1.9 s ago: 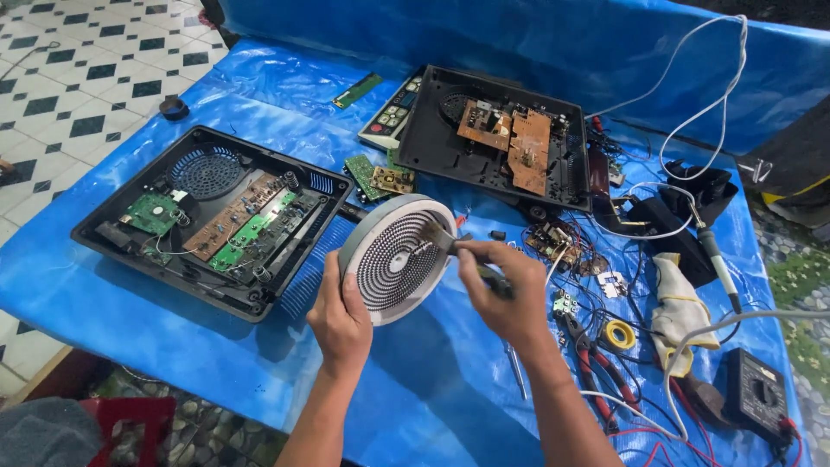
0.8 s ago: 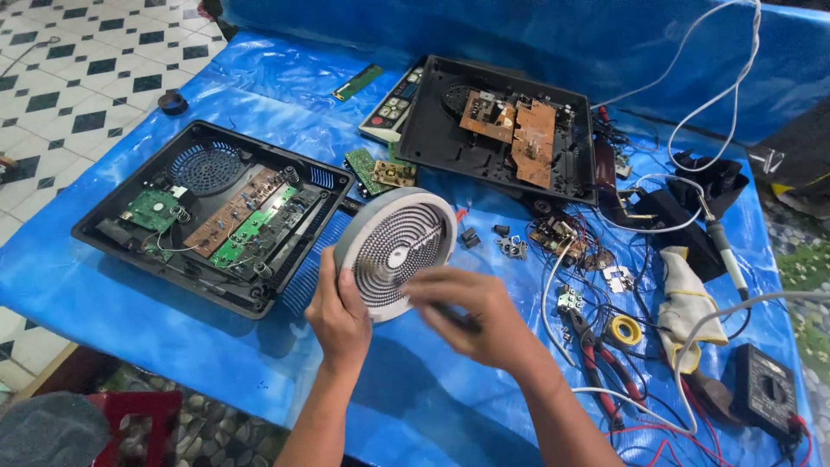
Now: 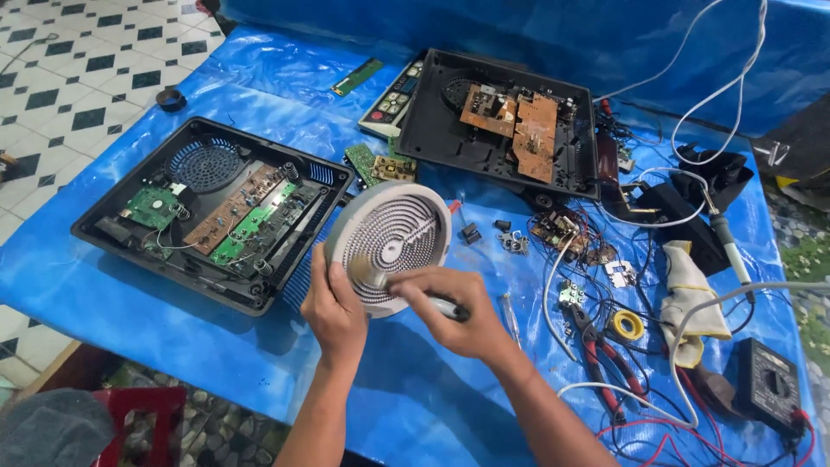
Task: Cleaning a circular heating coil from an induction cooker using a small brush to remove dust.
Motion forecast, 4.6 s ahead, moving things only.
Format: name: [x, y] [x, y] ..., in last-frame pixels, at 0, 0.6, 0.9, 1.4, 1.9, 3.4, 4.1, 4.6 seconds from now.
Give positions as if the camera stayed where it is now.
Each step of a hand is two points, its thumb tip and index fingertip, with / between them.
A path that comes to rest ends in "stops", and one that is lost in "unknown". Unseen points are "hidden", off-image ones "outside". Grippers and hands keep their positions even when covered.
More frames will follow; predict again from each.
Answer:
round heating coil plate: [388, 250] [394, 249] [394, 249] [407, 255] [391, 247] [354, 243] stops
small dark-handled brush: [411, 293] [434, 290] [440, 296] [438, 291] [436, 317] [457, 269] [461, 261] [482, 263]
left hand: [332, 263]/[324, 240] [336, 265]/[329, 241] [335, 263]/[328, 239] [363, 281]/[353, 248] [347, 281]/[332, 249] [295, 279]/[279, 247] [300, 278]/[290, 247] [304, 276]/[290, 247]
right hand: [401, 287]/[395, 298] [424, 286]/[409, 291] [428, 294]/[418, 298] [416, 279]/[418, 299] [417, 314]/[413, 324] [450, 273]/[445, 266] [455, 259]/[453, 259] [474, 267]/[470, 262]

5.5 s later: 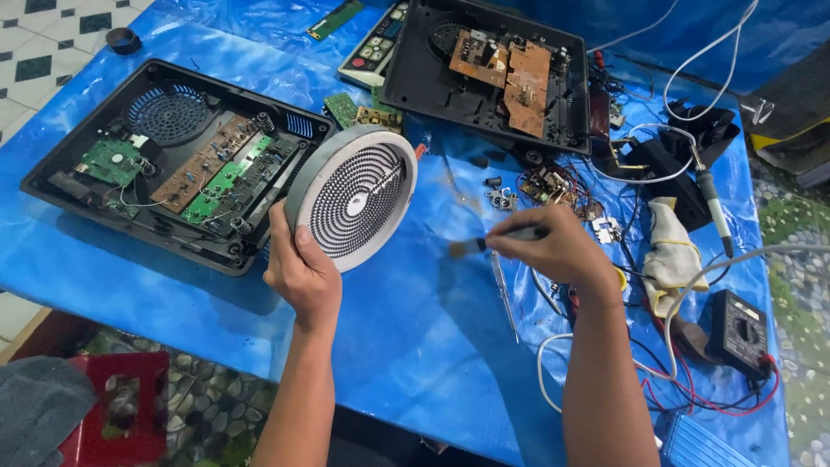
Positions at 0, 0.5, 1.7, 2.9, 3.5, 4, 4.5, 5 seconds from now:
round heating coil plate: [351, 200] [356, 200] [355, 199] [360, 197] [363, 197] [373, 198] [415, 173] [424, 155]
small dark-handled brush: [498, 241] [534, 220] [465, 310] [468, 337] [514, 224] [442, 225] [501, 187] [510, 157]
left hand: [296, 227]/[280, 198] [300, 225]/[286, 199] [298, 224]/[283, 196] [302, 222]/[289, 196] [304, 219]/[293, 192] [319, 219]/[308, 186] [398, 158]/[389, 121] [393, 135]/[393, 107]
right hand: [488, 248]/[487, 241] [522, 228]/[523, 218] [461, 315]/[454, 312] [464, 337]/[460, 332] [502, 231]/[499, 221] [436, 225]/[435, 227] [495, 183]/[492, 174] [491, 150]/[494, 145]

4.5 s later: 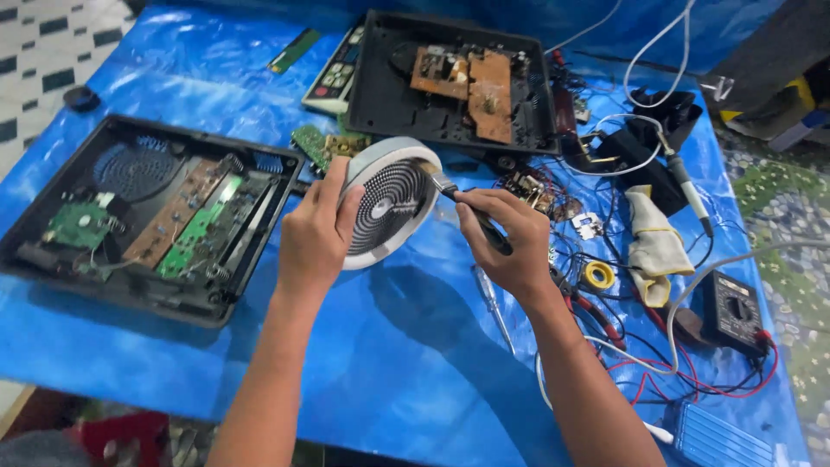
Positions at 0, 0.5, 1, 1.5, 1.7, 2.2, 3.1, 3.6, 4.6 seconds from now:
round heating coil plate: [381, 204] [390, 183] [376, 172] [383, 179] [383, 180] [382, 181] [379, 181] [376, 185] [372, 184]
small dark-handled brush: [467, 208] [471, 177] [419, 207] [413, 215] [411, 225] [414, 232] [420, 215] [415, 212] [423, 216]
left hand: [362, 192]/[348, 156] [355, 168]/[352, 140] [328, 159]/[347, 122] [330, 171]/[354, 138] [331, 173]/[357, 143] [329, 174]/[356, 144] [321, 171]/[346, 139] [329, 176]/[351, 146] [324, 176]/[342, 143]
right hand: [461, 205]/[456, 196] [452, 172]/[454, 167] [411, 210]/[407, 206] [408, 223]/[402, 216] [399, 231]/[401, 226] [401, 237]/[401, 231] [415, 218]/[410, 214] stops

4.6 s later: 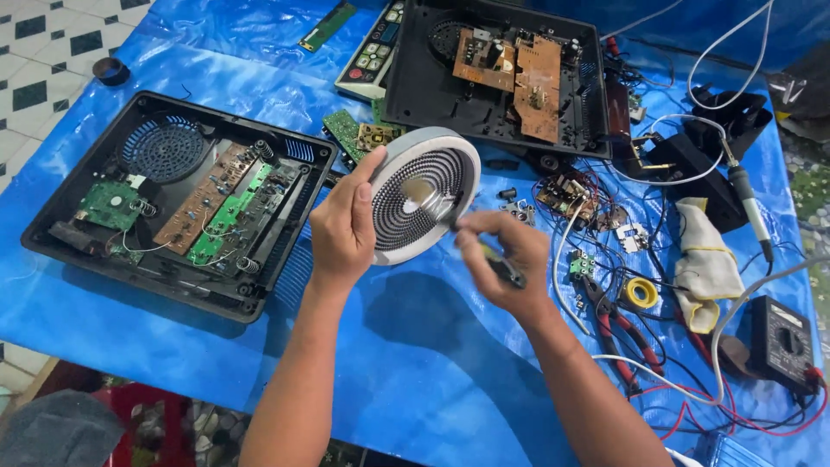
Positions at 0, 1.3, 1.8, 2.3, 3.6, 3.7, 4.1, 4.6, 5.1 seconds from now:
small dark-handled brush: [464, 232] [495, 217] [495, 226] [482, 227] [475, 238] [479, 234] [469, 243] [460, 249] [460, 256]
right hand: [458, 234]/[457, 227] [487, 216]/[487, 212] [490, 219]/[488, 217] [471, 221]/[475, 224] [456, 225]/[460, 244] [470, 222]/[472, 241] [454, 241]/[453, 236] [447, 249]/[448, 245] [441, 263]/[443, 252]

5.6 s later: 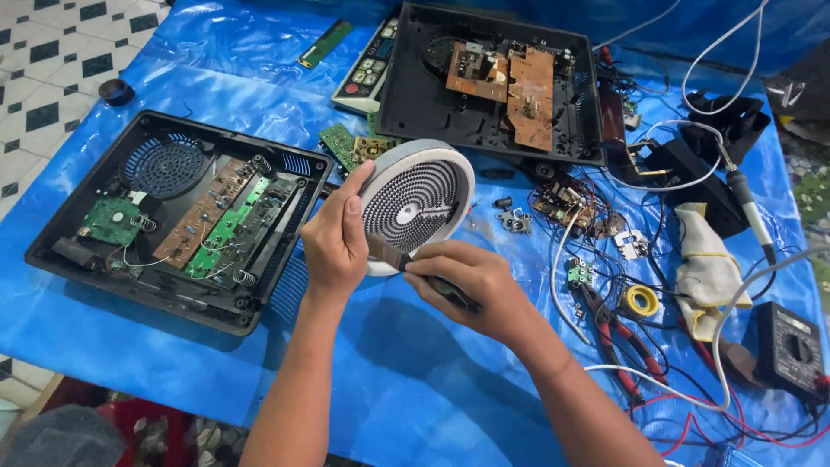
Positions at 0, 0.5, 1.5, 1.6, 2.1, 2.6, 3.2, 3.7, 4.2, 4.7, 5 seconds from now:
small dark-handled brush: [423, 274] [442, 270] [431, 263] [453, 254] [443, 270] [459, 248] [456, 256] [480, 238] [468, 249] [480, 241] [471, 246]
right hand: [408, 282]/[408, 272] [429, 279]/[435, 273] [421, 269]/[420, 261] [438, 260]/[439, 254] [426, 279]/[426, 271] [448, 258]/[447, 251] [447, 265]/[443, 258] [469, 245]/[460, 239] [454, 257]/[451, 249] [465, 243]/[460, 237] [457, 251]/[451, 244]

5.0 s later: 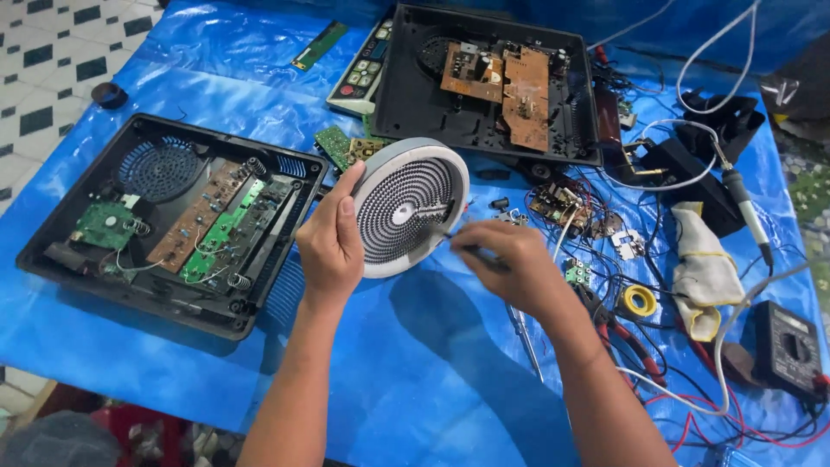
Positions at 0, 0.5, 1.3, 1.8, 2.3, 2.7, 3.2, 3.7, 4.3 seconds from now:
round heating coil plate: [405, 208] [403, 210] [403, 208] [404, 207] [398, 207] [399, 206] [392, 208] [387, 205] [420, 226]
small dark-handled brush: [468, 248] [464, 261] [437, 269] [414, 272] [433, 262] [435, 250] [507, 274] [519, 294] [522, 297]
left hand: [343, 202]/[361, 167] [347, 201]/[366, 169] [345, 204]/[365, 169] [340, 201]/[360, 165] [334, 198]/[355, 163] [340, 198]/[357, 165] [328, 197]/[348, 160] [318, 194]/[337, 159] [350, 221]/[387, 201]
right hand: [454, 253]/[448, 246] [445, 270]/[439, 264] [428, 276]/[427, 270] [408, 277]/[400, 281] [422, 266]/[416, 269] [427, 258]/[416, 258] [481, 234]/[507, 273] [496, 252]/[509, 232] [470, 243]/[483, 184]

